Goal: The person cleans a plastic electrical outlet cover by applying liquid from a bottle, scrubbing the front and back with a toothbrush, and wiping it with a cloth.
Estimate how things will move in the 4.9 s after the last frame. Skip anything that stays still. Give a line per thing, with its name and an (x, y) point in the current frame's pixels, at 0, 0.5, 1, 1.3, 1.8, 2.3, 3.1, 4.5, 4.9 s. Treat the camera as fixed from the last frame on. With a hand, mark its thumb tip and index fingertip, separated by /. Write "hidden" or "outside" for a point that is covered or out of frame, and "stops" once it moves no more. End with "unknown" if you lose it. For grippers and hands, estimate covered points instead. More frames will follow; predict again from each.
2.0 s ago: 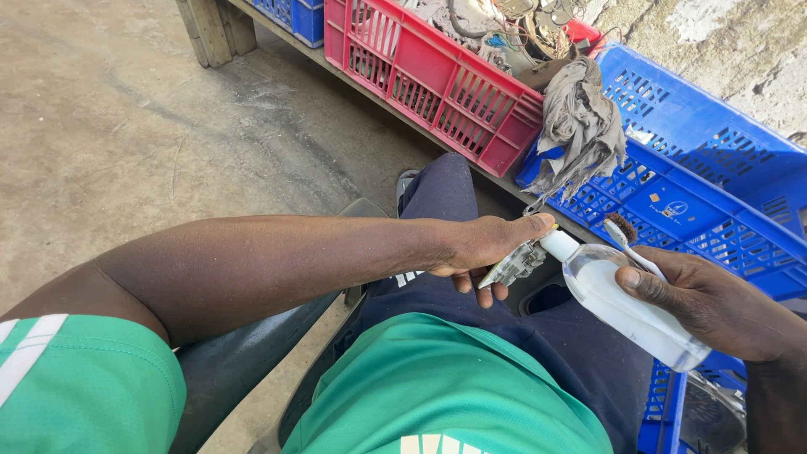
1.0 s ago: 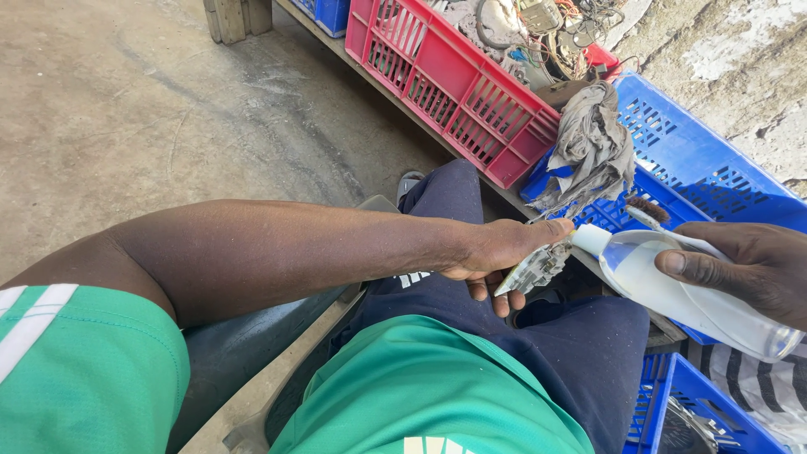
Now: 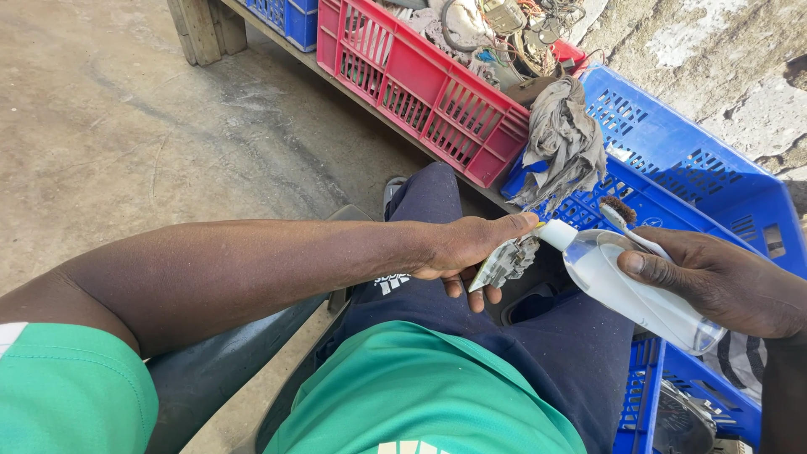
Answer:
white square electrical outlet cover: (506, 261) (509, 259) (516, 236) (520, 234) (526, 240) (527, 243) (529, 248) (524, 243) (522, 246)
clear plastic bottle with white cap: (637, 290) (636, 288) (632, 282) (611, 302) (618, 309) (621, 314) (624, 306) (628, 329) (624, 327)
white toothbrush with brown bristles: (647, 245) (649, 243) (672, 249) (647, 271) (650, 275) (648, 277) (657, 272) (655, 291) (652, 292)
left hand: (532, 216)/(523, 267) (531, 214)/(522, 270) (521, 196)/(550, 256) (519, 192)/(569, 245) (525, 190)/(569, 251) (527, 193)/(571, 261) (525, 189)/(567, 267) (521, 190)/(572, 247) (523, 189)/(569, 256)
right hand: (618, 257)/(585, 263) (623, 254)/(593, 265) (662, 252)/(614, 253) (634, 276)/(592, 281) (636, 278)/(574, 260) (632, 280)/(578, 279) (637, 275)/(593, 281) (642, 298)/(604, 308) (636, 297)/(580, 277)

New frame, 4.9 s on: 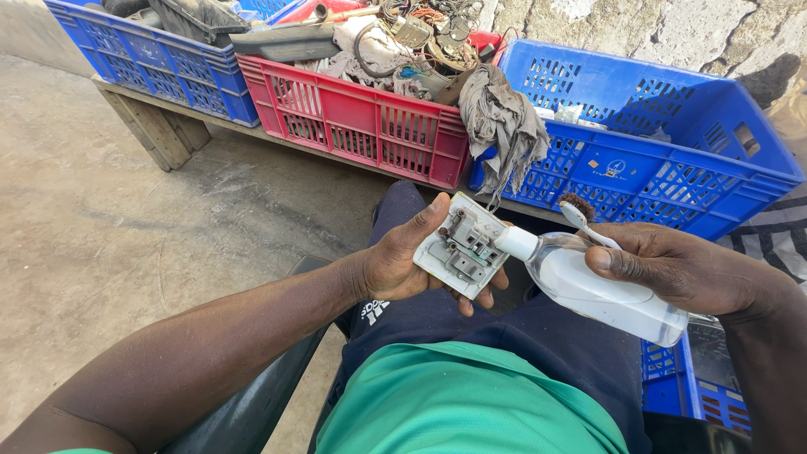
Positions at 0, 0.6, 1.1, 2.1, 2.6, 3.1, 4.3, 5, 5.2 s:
white square electrical outlet cover: (463, 246) (464, 240) (465, 240) (461, 215) (606, 116) (598, 152) (523, 167) (546, 182) (555, 193)
clear plastic bottle with white cap: (595, 285) (589, 277) (585, 270) (573, 226) (772, 174) (704, 329) hidden hidden hidden
white toothbrush with brown bristles: (608, 243) (608, 238) (602, 233) (613, 199) outside (739, 332) (692, 199) (597, 192) (594, 195)
left hand: (440, 197)/(512, 239) (439, 189)/(509, 235) (440, 189)/(504, 238) (443, 174)/(496, 207) (582, 94)/(632, 107) (581, 122)/(619, 149) (513, 148)/(530, 163) (543, 164)/(552, 180) (553, 174)/(559, 188)
right hand: (591, 254)/(544, 251) (587, 250)/(548, 248) (581, 243)/(539, 231) (579, 203)/(573, 217) outside (702, 333)/(712, 336) (678, 212)/(671, 209) (591, 197)/(574, 205) (571, 199)/(570, 198)

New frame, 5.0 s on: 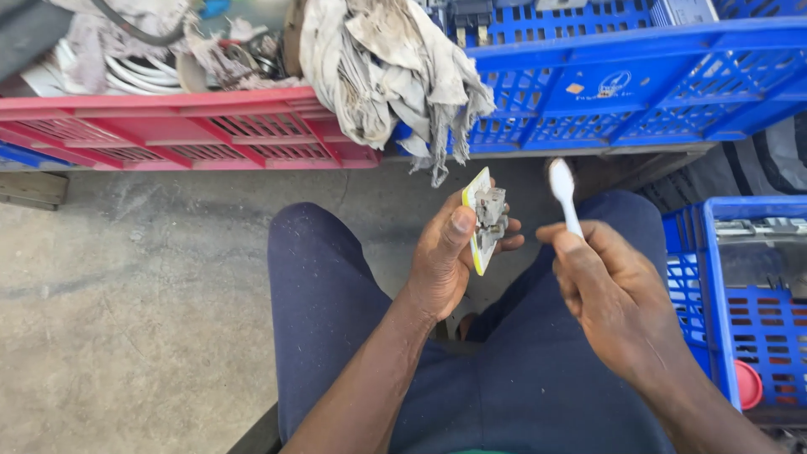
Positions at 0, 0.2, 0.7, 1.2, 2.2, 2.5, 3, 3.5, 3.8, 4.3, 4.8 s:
white square electrical outlet cover: (484, 219) (504, 233) (517, 242) (515, 244) (512, 231) (506, 244) (507, 249) (501, 246) (495, 243) (498, 238) (501, 237)
white toothbrush with brown bristles: (572, 222) (568, 229) (567, 227) (565, 227) (587, 235) (575, 242) (572, 238) (562, 243) (575, 243) (584, 240) (584, 240)
left hand: (468, 217)/(497, 187) (489, 229)/(511, 195) (512, 240)/(518, 213) (510, 239)/(518, 214) (480, 215)/(486, 202) (476, 216)/(486, 214) (478, 217)/(488, 218) (467, 217)/(481, 220) (458, 212)/(477, 216) (488, 230)/(479, 213) (505, 221)/(476, 202)
right hand: (562, 241)/(538, 245) (529, 247)/(530, 234) (529, 239)/(533, 245) (531, 242)/(530, 242) (549, 240)/(538, 232) (542, 247)/(532, 228) (539, 247)/(530, 232) (523, 243)/(519, 226) (534, 255)/(532, 219) (545, 255)/(539, 218) (548, 262)/(542, 212)

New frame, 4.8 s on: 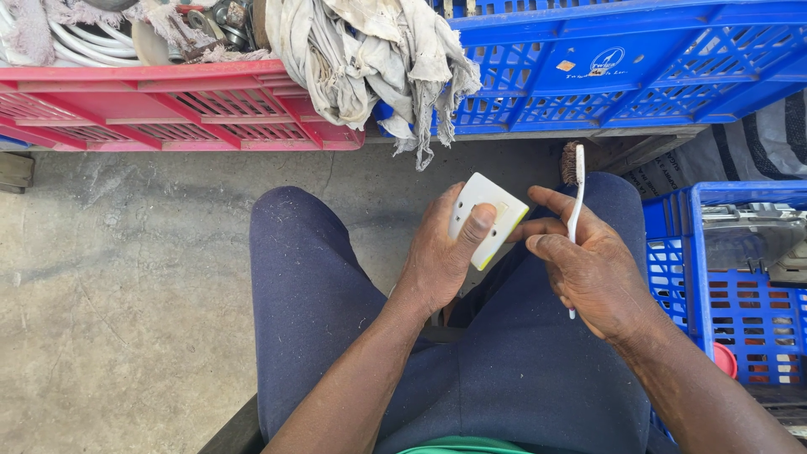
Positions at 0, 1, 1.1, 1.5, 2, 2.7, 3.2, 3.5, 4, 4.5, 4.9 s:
white square electrical outlet cover: (487, 221) (459, 209) (459, 208) (467, 216) (474, 224) (489, 235) (476, 238) (476, 237) (477, 237) (494, 220) (502, 216)
white toothbrush with brown bristles: (572, 223) (597, 232) (596, 231) (596, 236) (603, 237) (600, 241) (585, 245) (584, 246) (584, 244) (595, 234) (600, 226)
left hand: (491, 204)/(462, 184) (387, 200)/(514, 184) (387, 200)/(514, 185) (392, 203)/(513, 199) (410, 216)/(514, 204) (422, 218)/(496, 223) (416, 189)/(494, 218) (416, 188)/(494, 216) (418, 190)/(496, 216) (431, 191)/(520, 201) (439, 191)/(530, 205)
right hand: (535, 246)/(530, 193) (548, 232)/(530, 194) (547, 232)/(530, 194) (547, 235)/(532, 198) (550, 235)/(532, 197) (535, 248)/(526, 226) (518, 253)/(511, 253) (514, 256)/(511, 250) (519, 252)/(511, 247) (537, 233)/(531, 236) (544, 221)/(542, 223)

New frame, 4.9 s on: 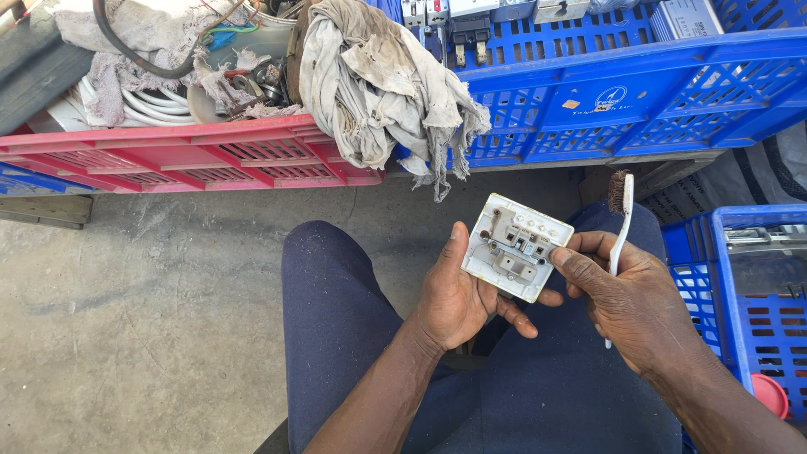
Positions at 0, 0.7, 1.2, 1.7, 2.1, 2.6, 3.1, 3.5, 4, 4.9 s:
white square electrical outlet cover: (517, 247) (509, 238) (498, 229) (409, 206) (378, 199) (392, 201) (413, 213) (383, 221) (374, 235) (372, 227)
white toothbrush with brown bristles: (614, 256) (581, 276) (594, 261) (433, 29) (398, 4) (463, 142) (515, 178) (527, 215) (447, 251) (550, 217)
dirty gray ragged cloth: (391, 90) (391, 90) (391, 90) (368, 90) (397, 79) (437, 208) (458, 206) (467, 220) (422, 262) (485, 224)
left hand: (455, 226)/(544, 237) (510, 251)/(524, 223) (491, 241)/(510, 216) (355, 212)/(418, 176) (330, 214)/(376, 166) (371, 215)/(406, 164) (388, 218)/(396, 169) (339, 213)/(376, 165) (323, 224)/(376, 170) (303, 221)/(374, 164)
right hand: (558, 251)/(557, 253) (539, 274)/(524, 232) (548, 262)/(536, 245) (391, 52)/(404, 63) (370, 43)/(384, 34) (409, 147)/(436, 125) (469, 156)/(468, 158) (478, 186)/(477, 182) (418, 230)/(429, 205) (506, 198)/(501, 184)

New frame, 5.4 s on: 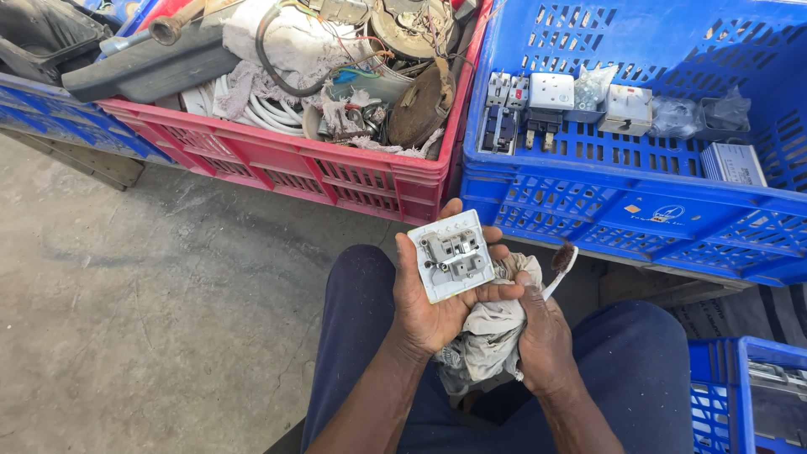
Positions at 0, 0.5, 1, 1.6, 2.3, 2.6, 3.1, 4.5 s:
white square electrical outlet cover: (451, 256) (464, 259) (470, 263) (473, 283) (447, 264) (457, 275) (437, 255) (459, 261)
white toothbrush with brown bristles: (551, 289) (544, 277) (560, 296) (511, 289) (461, 338) (511, 291) (506, 320) (509, 315)
dirty gray ragged cloth: (492, 325) (492, 290) (497, 308) (489, 267) (462, 300) (490, 268) (486, 290) (461, 324)
left hand: (401, 244)/(462, 207) (427, 250)/(468, 212) (482, 257)/(451, 241) (451, 257)/(481, 244) (402, 248)/(461, 226) (413, 248)/(472, 225) (379, 236)/(451, 210) (400, 242)/(476, 225)
right hand: (529, 283)/(514, 273) (511, 261)/(506, 241) (520, 273)/(519, 256) (483, 273)/(487, 274) (449, 318)/(450, 277) (482, 269)/(495, 245) (488, 301)/(506, 273) (460, 303)/(470, 291)

